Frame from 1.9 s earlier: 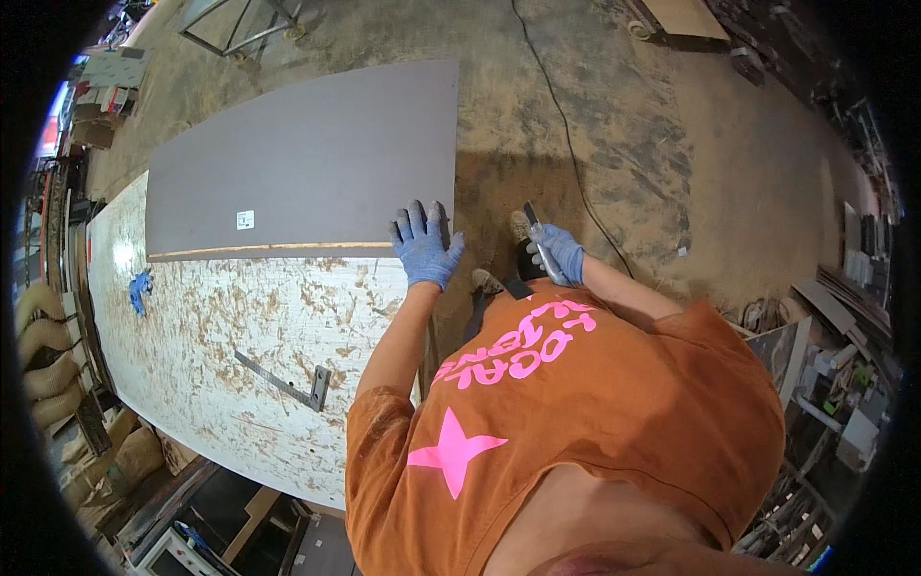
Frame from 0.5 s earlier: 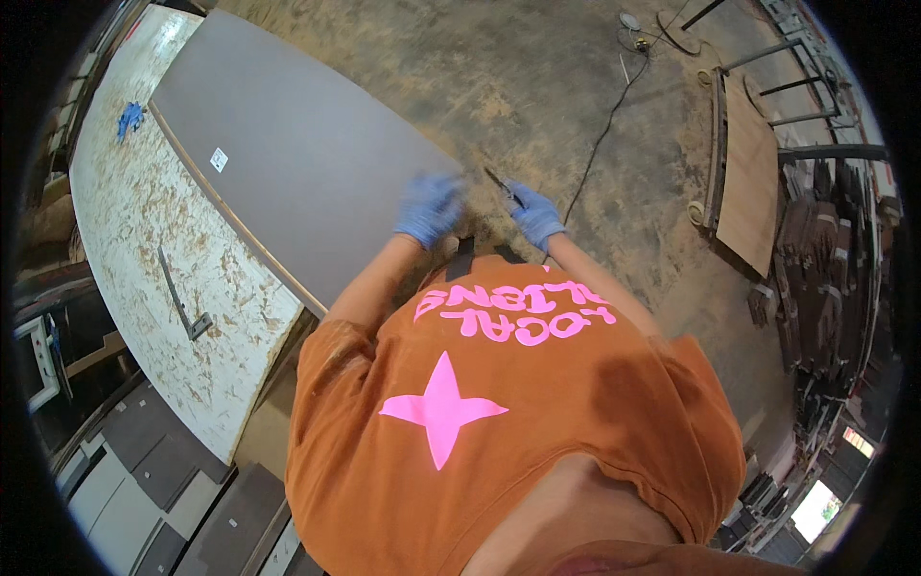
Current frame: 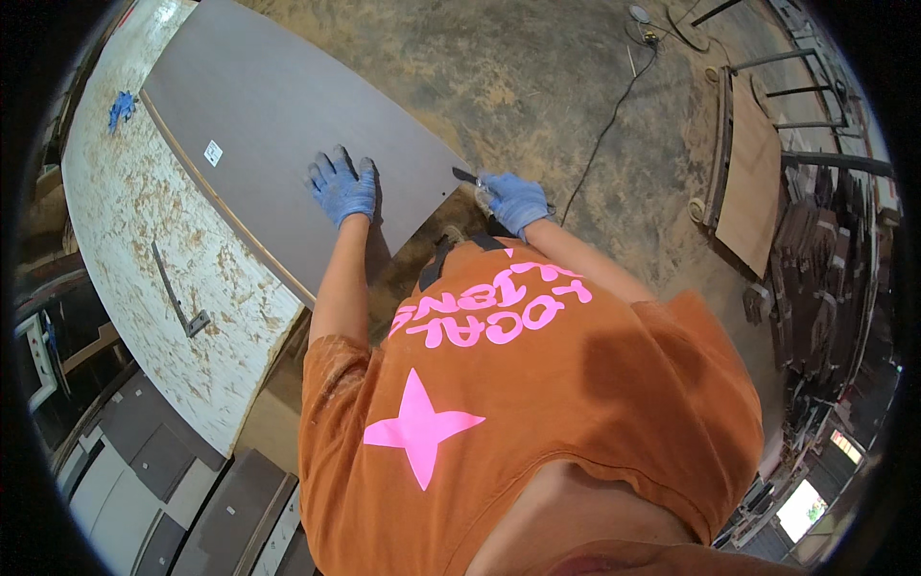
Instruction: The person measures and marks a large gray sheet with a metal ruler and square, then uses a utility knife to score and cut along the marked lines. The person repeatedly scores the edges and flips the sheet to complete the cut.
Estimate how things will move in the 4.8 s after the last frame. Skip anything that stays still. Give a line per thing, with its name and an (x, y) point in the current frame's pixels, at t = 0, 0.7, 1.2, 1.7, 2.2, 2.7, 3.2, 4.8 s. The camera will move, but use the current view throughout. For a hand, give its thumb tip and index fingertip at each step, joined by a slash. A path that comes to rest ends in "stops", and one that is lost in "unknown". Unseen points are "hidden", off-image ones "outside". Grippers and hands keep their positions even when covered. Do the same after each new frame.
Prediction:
utility knife: (482, 184) (479, 181) (477, 177) (486, 183) (474, 169) (464, 158) (475, 170) (430, 132)
left hand: (366, 162)/(336, 147) (364, 162)/(336, 148) (364, 164)/(335, 150) (367, 163)/(337, 149) (367, 162)/(339, 148) (368, 161)/(340, 145) (367, 165)/(338, 148) (342, 146)/(311, 142)
right hand: (482, 196)/(481, 180) (478, 189)/(476, 171) (481, 187)/(475, 172) (489, 192)/(484, 171) (475, 177)/(467, 159) (464, 167)/(457, 149) (473, 179)/(466, 162) (434, 143)/(426, 127)

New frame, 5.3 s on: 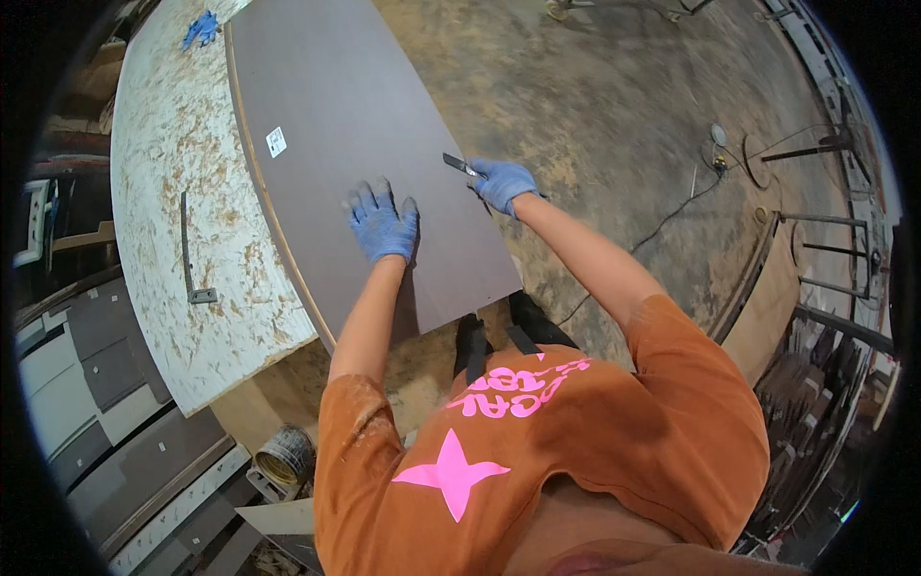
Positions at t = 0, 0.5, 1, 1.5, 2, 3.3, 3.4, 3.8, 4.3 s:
utility knife: (469, 170) (418, 85) (450, 134) (406, 71) (410, 66) (395, 31) (389, 22) outside outside
left hand: (409, 201)/(380, 180) (409, 207)/(381, 184) (365, 166)/(333, 164) (338, 171)/(307, 182) (317, 106)/(288, 117) (311, 86)/(283, 94) (310, 86)/(283, 93) (306, 69)/(279, 78) (309, 49)/(283, 56)
right hand: (469, 181)/(467, 165) (418, 92)/(421, 87) (447, 141)/(443, 126) (406, 74)/(405, 65) (408, 66)/(406, 57) (394, 36)/(398, 34) (387, 25)/(390, 23) (371, 4)/outside outside

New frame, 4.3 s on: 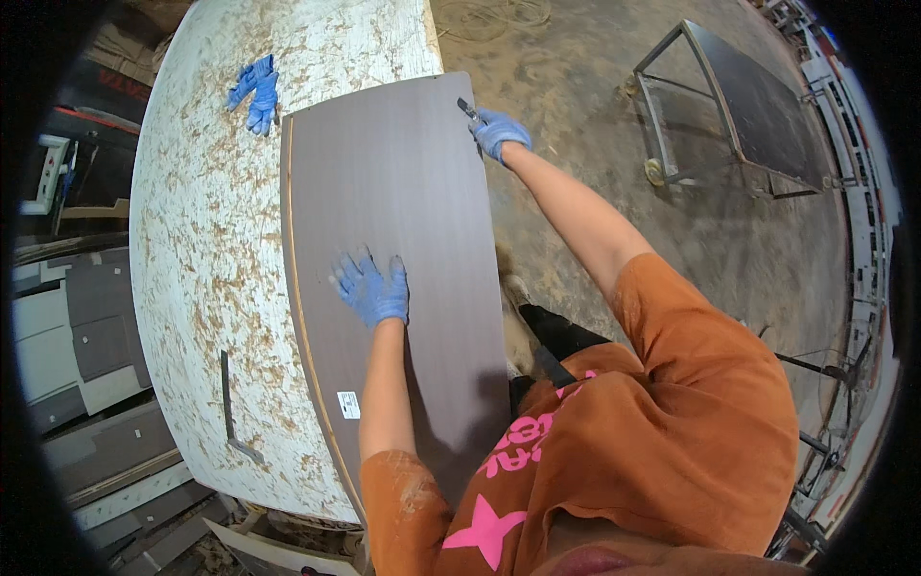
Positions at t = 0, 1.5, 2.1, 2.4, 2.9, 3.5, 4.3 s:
utility knife: (475, 117) (478, 77) (503, 111) (474, 83) (498, 264) (476, 132) (511, 416)
right hand: (470, 125)/(474, 115) (474, 85)/(477, 81) (493, 119)/(499, 119) (475, 90)/(468, 75) (505, 258)/(477, 258) (476, 148)/(464, 139) (525, 411)/(500, 415)

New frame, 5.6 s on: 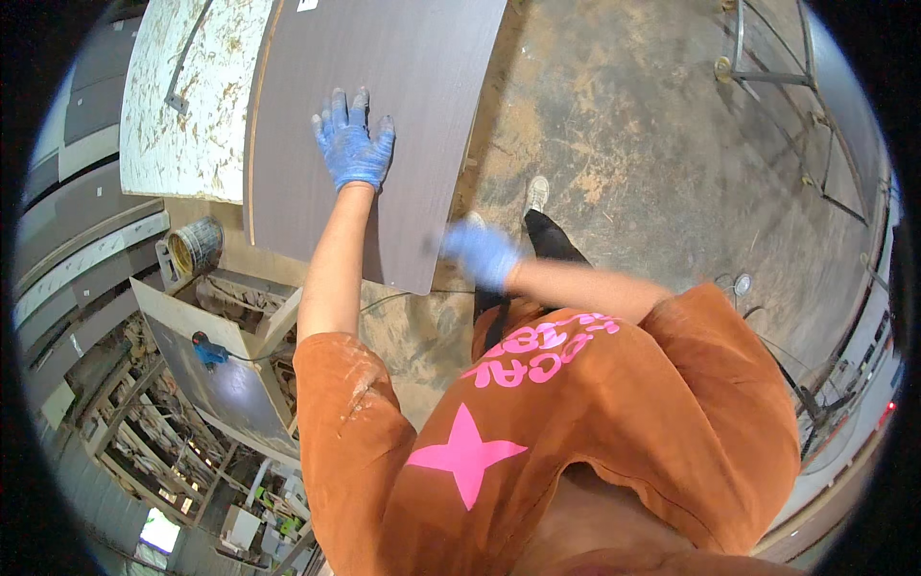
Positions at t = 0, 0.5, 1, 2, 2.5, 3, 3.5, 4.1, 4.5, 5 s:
utility knife: (452, 242) (495, 105) (468, 189) (451, 254) (479, 270) (538, 268) (536, 258) (452, 265) (458, 248) (467, 226)
left hand: (389, 117)/(365, 88) (381, 177)/(360, 147) (378, 179)/(357, 149) (380, 179)/(357, 150) (421, 228)/(404, 191) (456, 305)/(458, 291) (467, 292)/(471, 270) (369, 215)/(340, 199) unknown
right hand: (453, 237)/(437, 228) (495, 128)/(472, 102) (475, 211)/(449, 187) (454, 272)/(429, 250) (469, 285)/(465, 252) (530, 277)/(529, 273) (531, 258)/(521, 268) (448, 269)/(464, 271) (450, 254)/(467, 257) (465, 232)/(482, 235)

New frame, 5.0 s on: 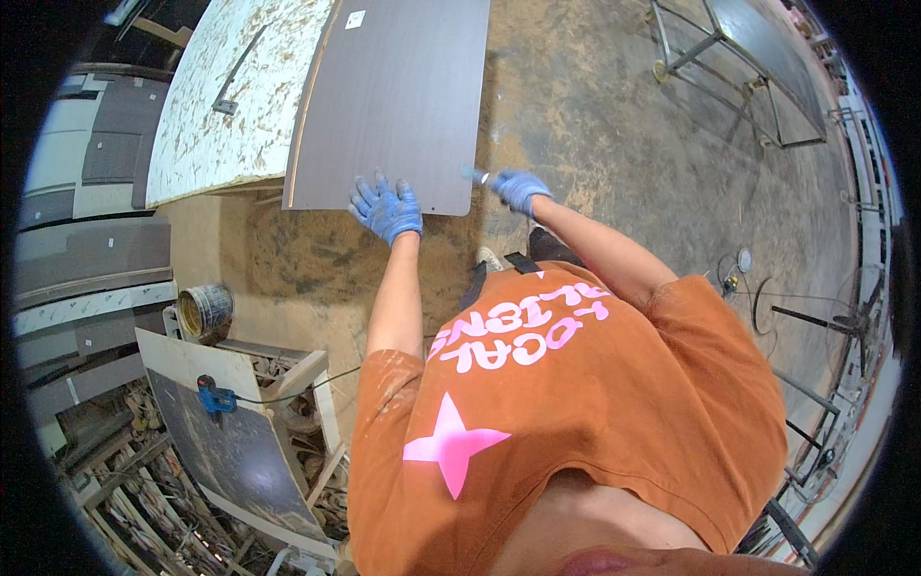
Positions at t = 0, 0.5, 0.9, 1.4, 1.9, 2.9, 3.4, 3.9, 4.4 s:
utility knife: (489, 179) (529, 208) (535, 213) (541, 220) (492, 183) (477, 181) stops
left hand: (403, 181)/(377, 169) (457, 203)/(409, 172) (462, 201)/(420, 167) (451, 212)/(423, 179) (442, 209)/(425, 185) (420, 199)/(418, 188) stops
right hand: (489, 179)/(503, 189) (517, 195)/(519, 206) (521, 201)/(523, 211) (532, 194)/(525, 205) (500, 198)/(482, 176) (474, 197)/(454, 208) (468, 206)/(455, 212) (470, 206)/(461, 209) (462, 212)/(461, 201)

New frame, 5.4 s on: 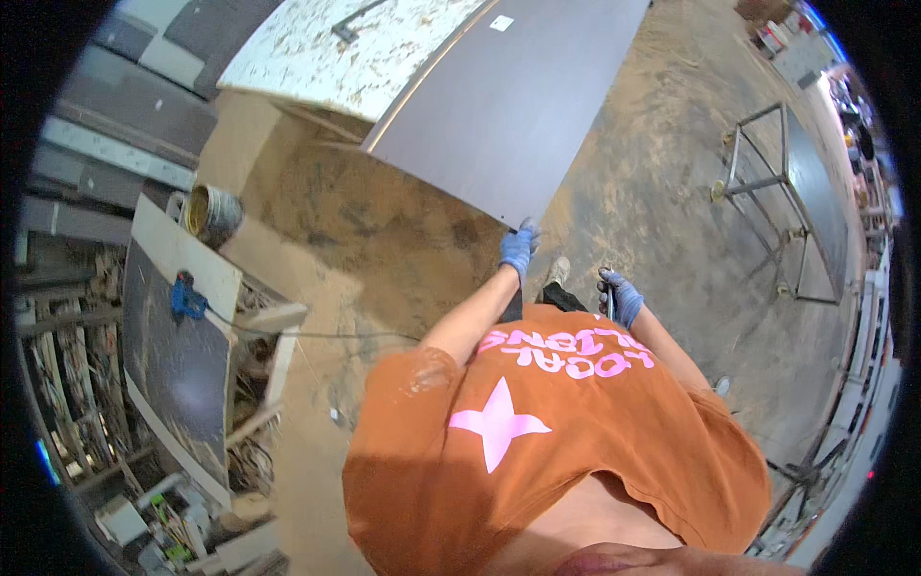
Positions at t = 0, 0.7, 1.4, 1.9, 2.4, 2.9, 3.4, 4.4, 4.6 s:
large gray laminated panel: (530, 79) (446, 114) (455, 123) (492, 113) (495, 122) (519, 126) stops
utility knife: (609, 295) (610, 258) (634, 161) (597, 245) (635, 276) (636, 274) (616, 265) (625, 254) (620, 261)
left hand: (529, 219)/(535, 227) (304, 254)/(321, 251) (392, 206)/(398, 212) (363, 150)/(349, 159) (466, 164)/(445, 139) (513, 141)/(492, 117) unknown
right hand: (601, 270)/(602, 276) (609, 242)/(603, 246) (630, 140)/(629, 146) (599, 227)/(589, 228) (651, 252)/(631, 255) (633, 263)/(630, 259) (614, 276)/(621, 262) (622, 263)/(626, 253) (621, 265)/(623, 255)

